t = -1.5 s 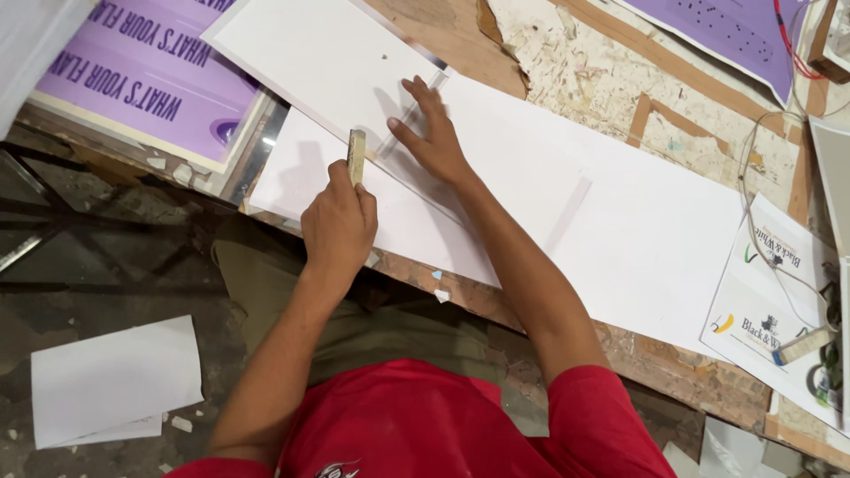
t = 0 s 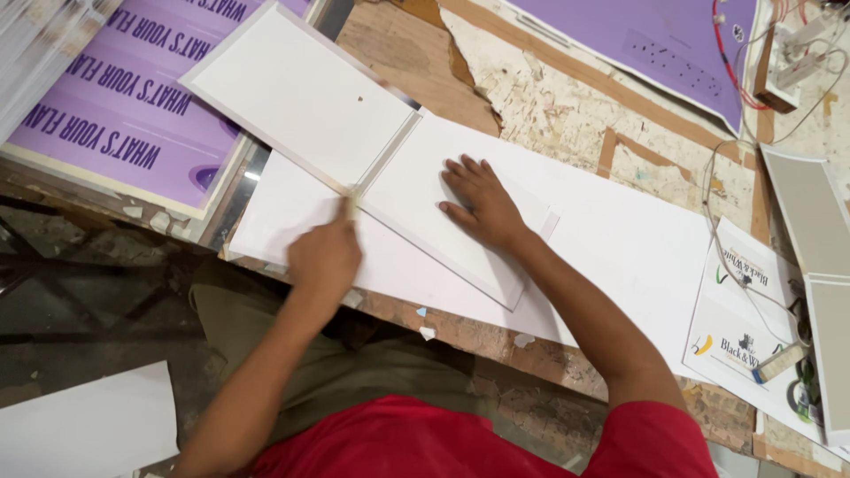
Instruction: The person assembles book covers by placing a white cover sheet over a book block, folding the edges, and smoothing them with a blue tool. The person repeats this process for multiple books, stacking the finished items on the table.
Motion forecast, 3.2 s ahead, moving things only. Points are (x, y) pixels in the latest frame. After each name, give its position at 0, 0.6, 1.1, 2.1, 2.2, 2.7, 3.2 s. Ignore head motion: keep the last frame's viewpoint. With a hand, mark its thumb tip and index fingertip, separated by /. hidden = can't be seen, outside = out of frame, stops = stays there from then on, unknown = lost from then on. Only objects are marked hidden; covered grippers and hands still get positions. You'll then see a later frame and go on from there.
blue and cream smoothing tool: (345, 216) (396, 197) (488, 149) (414, 115) (450, 154) (540, 180) (503, 253)
left hand: (355, 227)/(348, 198) (397, 211)/(387, 184) (492, 159)/(491, 137) (422, 125)/(427, 115) (459, 160)/(482, 153) (559, 194)/(573, 191) (512, 276)/(532, 271)
right hand: (443, 207)/(445, 174) (516, 259)/(552, 235) (503, 264)/(539, 235) (497, 294)/(522, 279) (495, 307)/(513, 295) (499, 311)/(509, 307) (498, 308)/(521, 302)

